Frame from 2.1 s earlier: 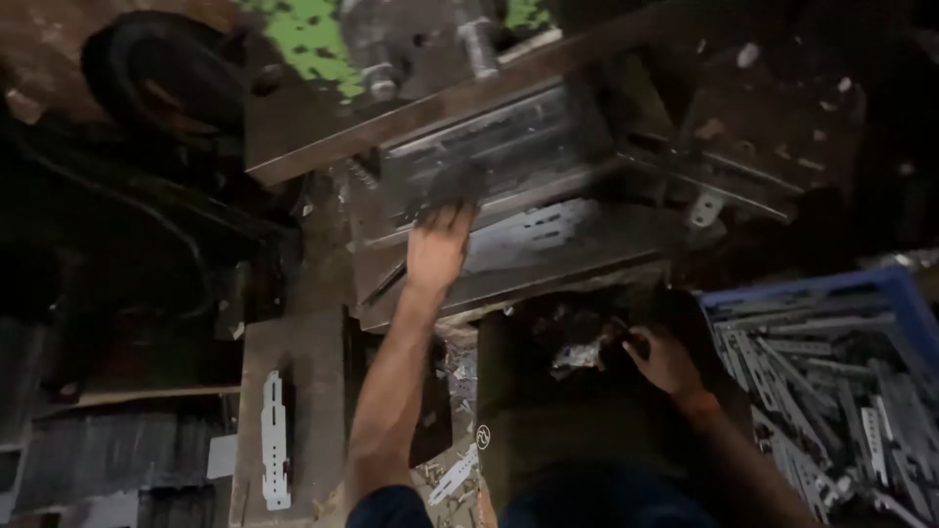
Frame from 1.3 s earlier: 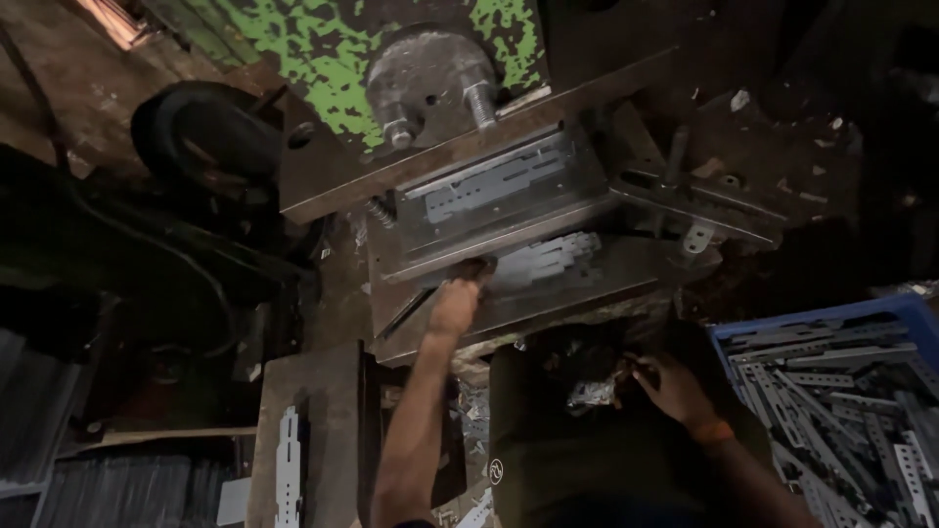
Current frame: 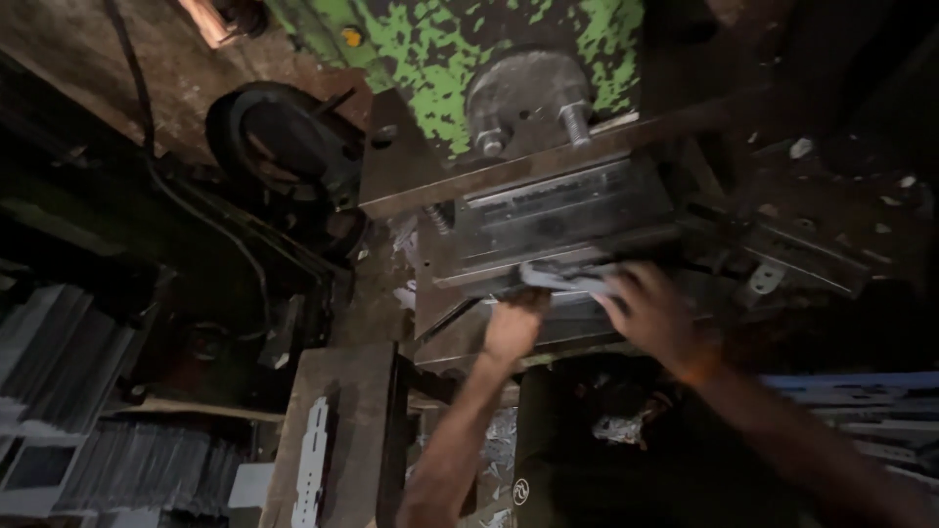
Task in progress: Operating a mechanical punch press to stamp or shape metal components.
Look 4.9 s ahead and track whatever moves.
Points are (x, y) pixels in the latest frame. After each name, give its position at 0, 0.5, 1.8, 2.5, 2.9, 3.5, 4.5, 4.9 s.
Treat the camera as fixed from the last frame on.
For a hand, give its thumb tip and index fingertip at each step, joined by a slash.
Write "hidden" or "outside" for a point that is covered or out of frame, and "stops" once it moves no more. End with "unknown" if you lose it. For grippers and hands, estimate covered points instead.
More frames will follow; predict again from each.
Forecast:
slotted grey metal strip: (572, 279) (771, 425) hidden (749, 398) (736, 399) (699, 299) (743, 342) (739, 411)
slotted grey metal strip: (550, 298) (592, 211) (544, 207) (760, 407) (758, 409) (698, 306) (767, 352) (749, 414)
slotted grey metal strip: hidden (605, 289) (551, 293) (561, 196) (555, 202) hidden (798, 353) (752, 420)
slotted grey metal strip: hidden hidden hidden (588, 281) (588, 281) (563, 275) (542, 193) (547, 190)
left hand: (533, 314)/(545, 286) (575, 238)/(571, 211) (535, 315)/(537, 310) (544, 223)/(553, 202) (568, 303)/(557, 278) (531, 301)/(544, 278) (534, 224)/(536, 219) (565, 269)/(565, 257)
right hand: (599, 298)/(608, 277) (792, 419)/(766, 422) (558, 241)/(540, 211) (754, 443)/(761, 388) (745, 423)/(741, 390) (706, 305)/(713, 279) (745, 375)/(746, 361) (767, 401)/(721, 391)

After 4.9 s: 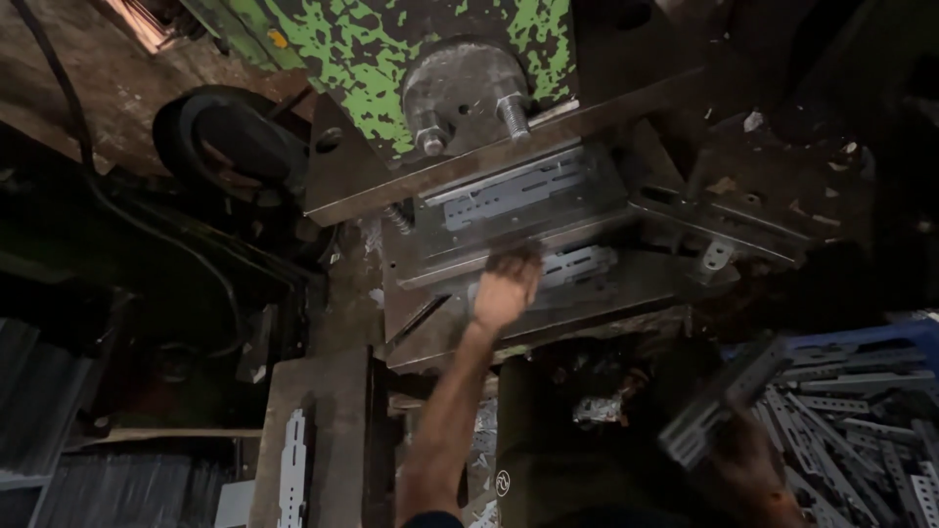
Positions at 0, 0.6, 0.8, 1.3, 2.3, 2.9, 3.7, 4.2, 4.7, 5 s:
slotted grey metal strip: (719, 399) (658, 312) (595, 293) (507, 252) outside hidden hidden hidden hidden hidden
slotted grey metal strip: (726, 403) (662, 317) (597, 296) (510, 254) outside hidden hidden hidden hidden hidden
slotted grey metal strip: (731, 408) (672, 318) (608, 296) (517, 257) outside hidden hidden hidden hidden hidden
slotted grey metal strip: (512, 192) (513, 209) (513, 215) (514, 228) outside hidden hidden hidden hidden hidden
slotted grey metal strip: (555, 271) (555, 271) (555, 271) (555, 271) (555, 271) (506, 300) (531, 208) (518, 219) (518, 219) (503, 231)
slotted grey metal strip: hidden hidden hidden hidden hidden hidden (560, 290) (556, 278) (532, 289) (529, 300)
left hand: (536, 270)/(535, 258) (525, 290)/(517, 276) (528, 290)/(519, 275) (532, 294)/(523, 279) (547, 313)/(538, 300) (481, 319)/(474, 312) (533, 237)/(530, 203) (515, 300)/(522, 290) (526, 313)/(527, 314) (526, 320)/(534, 296)
right hand: (742, 389)/(699, 382) (666, 308)/(686, 292) (620, 288)/(613, 258) (532, 257)/(530, 244) outside (735, 450)/(755, 430) (663, 413)/(671, 390) (668, 403)/(671, 385) (560, 269)/(563, 244) (519, 256)/(525, 212)

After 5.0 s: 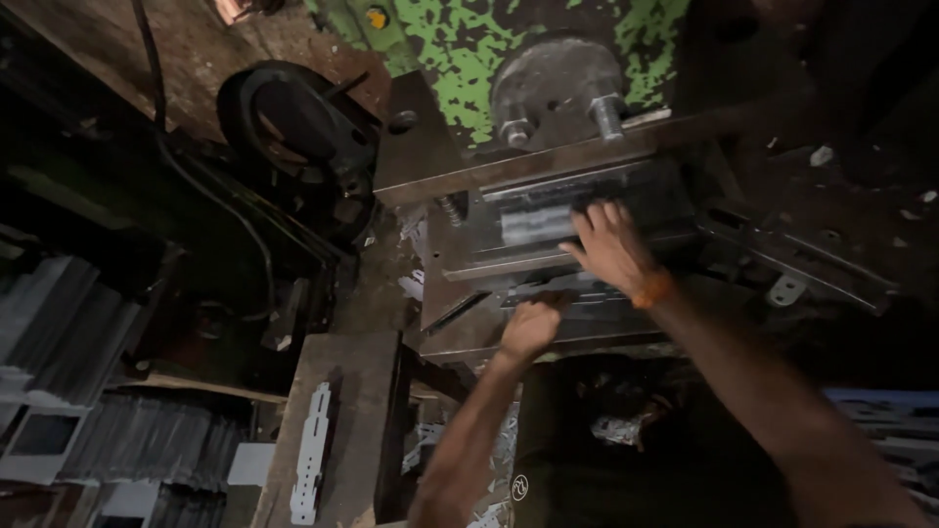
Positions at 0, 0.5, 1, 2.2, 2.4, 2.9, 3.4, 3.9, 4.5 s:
slotted grey metal strip: (550, 223) (772, 402) (767, 425) (580, 269) (742, 314) (758, 403) (783, 333) (571, 254) (699, 300)
slotted grey metal strip: (565, 296) (579, 198) (577, 199) (583, 278) (751, 319) (774, 415) (789, 338) (575, 259) (720, 306)
slotted grey metal strip: hidden (603, 284) (603, 284) (550, 287) (561, 206) (565, 197) (565, 197) (565, 197) (751, 312)
slotted grey metal strip: hidden hidden hidden hidden (604, 275) (604, 275) (584, 269) (561, 278) (548, 210)
left hand: (558, 316)/(570, 292) (562, 219)/(573, 201) (586, 309)/(581, 279) (549, 300)/(557, 281) (556, 239)/(561, 216) (601, 282)/(598, 258) (546, 285)/(552, 274) (557, 302)/(554, 306) (538, 249)/(545, 223)
right hand: (563, 250)/(575, 207) (765, 405)/(758, 403) (757, 418)/(748, 409) (621, 278)/(617, 255) (722, 333)/(729, 323) (776, 405)/(761, 397) (756, 352)/(773, 365) (607, 255)/(595, 228) (692, 334)/(696, 317)

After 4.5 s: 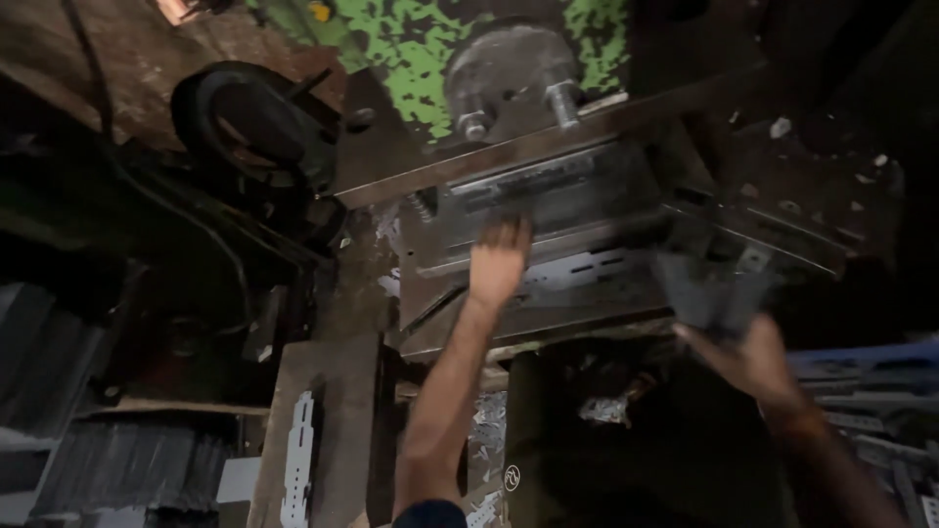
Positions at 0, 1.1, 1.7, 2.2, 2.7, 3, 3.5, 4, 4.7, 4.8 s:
slotted grey metal strip: (690, 293) (739, 306) (527, 224) (755, 377) outside (814, 489) hidden hidden hidden hidden
slotted grey metal strip: (712, 298) (744, 309) (529, 231) (755, 385) outside (812, 499) hidden hidden hidden hidden
slotted grey metal strip: (741, 298) (752, 311) (536, 237) (754, 393) outside (812, 509) hidden hidden hidden hidden
slotted grey metal strip: (528, 210) hidden (531, 186) (762, 394) outside (811, 516) hidden hidden hidden hidden
slotted grey metal strip: (572, 270) (572, 270) (572, 270) (572, 270) (572, 270) (572, 270) (572, 270) (533, 234) (548, 192) (548, 192)
left hand: (521, 250)/(527, 224) (549, 278)/(545, 266) (552, 280)/(545, 274) (548, 300)/(543, 298) (560, 296)/(560, 288) (561, 298)/(562, 287) (557, 313)/(560, 297) (521, 295)/(528, 264) (570, 292)/(565, 263) (559, 299)/(558, 272)
right hand: (686, 328)/(688, 310) (709, 312)/(737, 314) (563, 242)/(554, 217) (753, 411)/(779, 379) outside (822, 505)/(862, 497) (693, 432)/(704, 411) (674, 422)/(677, 403) (679, 414)/(685, 399) (678, 413)/(684, 398)

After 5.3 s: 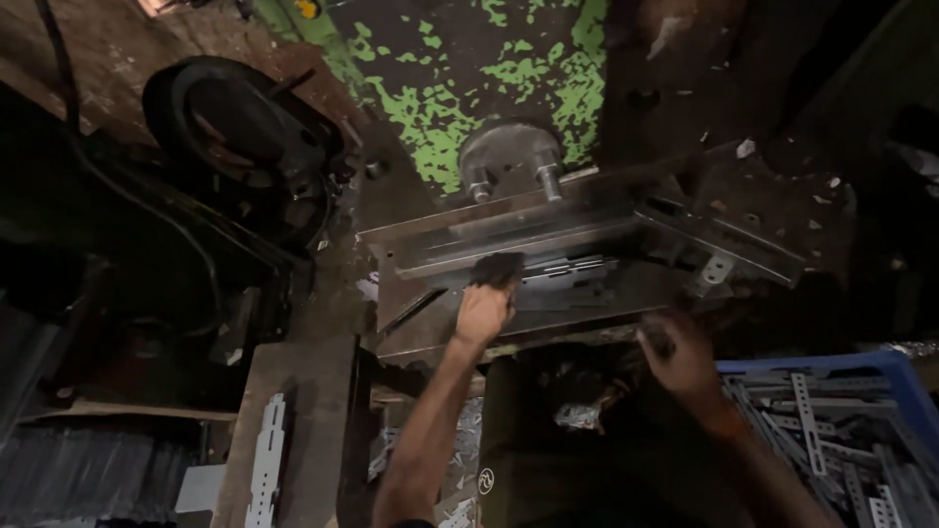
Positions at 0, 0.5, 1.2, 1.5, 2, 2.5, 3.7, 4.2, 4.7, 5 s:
slotted grey metal strip: (517, 202) (517, 202) (743, 406) (721, 409) (723, 393) (548, 271) (674, 388) (710, 346) (520, 241) (521, 262)
slotted grey metal strip: (543, 273) (527, 283) (524, 195) (522, 198) (522, 198) (522, 198) (691, 396) (741, 349) (520, 244) (521, 264)
slotted grey metal strip: hidden hidden (555, 281) (555, 281) (550, 273) (520, 284) (516, 189) (516, 189) (516, 189) (519, 244)
slotted grey metal strip: hidden hidden hidden hidden hidden hidden (551, 272) (540, 265) (518, 276) (520, 284)
left hand: (511, 301)/(518, 280) (513, 313)/(510, 317) (508, 225)/(515, 210) (550, 307)/(542, 275) (537, 298)/(526, 274) (514, 295)/(517, 288) (533, 291)/(526, 267) (519, 282)/(521, 279) (515, 294)/(524, 272) (505, 301)/(512, 286)
right hand: (639, 336)/(645, 319) (519, 238)/(527, 199) (720, 394)/(717, 402) (706, 393)/(705, 399) (697, 386)/(697, 398) (578, 270)/(567, 244) (673, 416)/(679, 374) (698, 358)/(699, 348) (541, 245)/(536, 224) (541, 257)/(531, 240)

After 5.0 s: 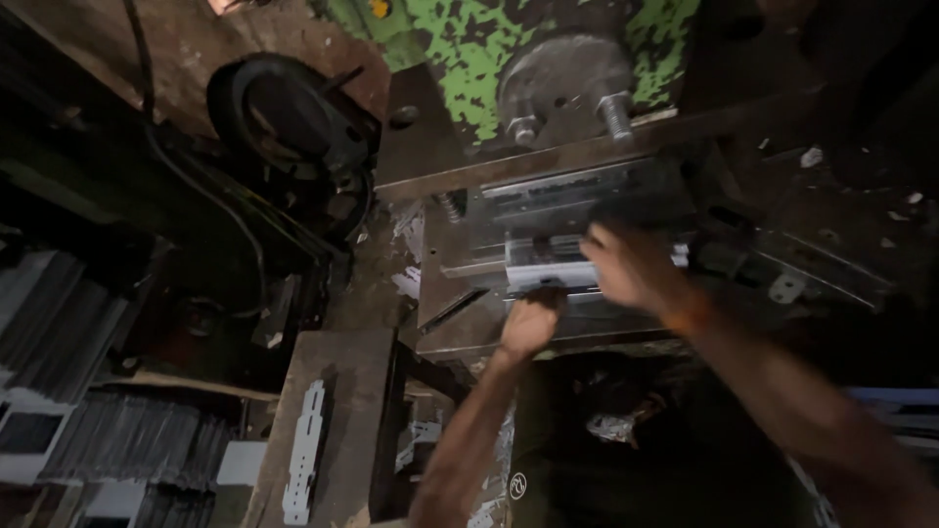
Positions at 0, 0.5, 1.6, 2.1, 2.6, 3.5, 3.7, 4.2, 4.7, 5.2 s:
slotted grey metal strip: (572, 273) (777, 417) (604, 283) (566, 301) outside hidden hidden hidden hidden hidden
slotted grey metal strip: (575, 277) (786, 426) (610, 285) (571, 304) outside hidden hidden hidden hidden hidden
slotted grey metal strip: (572, 255) (793, 434) (615, 287) (570, 288) outside hidden hidden hidden hidden hidden
slotted grey metal strip: (569, 296) (579, 202) (567, 202) (566, 278) outside hidden hidden hidden hidden hidden
slotted grey metal strip: hidden (578, 301) (578, 301) (578, 301) (578, 301) (578, 301) (541, 295) (591, 229) (579, 210) (579, 210)
slotted grey metal strip: hidden hidden hidden hidden hidden hidden hidden (632, 296) (632, 296) (587, 287)
left hand: (552, 313)/(559, 297) (566, 228)/(574, 205) (572, 299)/(561, 290) (563, 313)/(557, 313) (577, 323)/(569, 323) (568, 321)/(566, 306) (499, 307)/(511, 293) (566, 264)/(576, 242) (599, 283)/(593, 257) (544, 293)/(549, 278)
right hand: (600, 273)/(591, 254) (786, 424)/(781, 423) (639, 286)/(648, 268) (599, 316)/(597, 285) outside outside (747, 495)/(771, 475) (688, 440)/(697, 419) stops

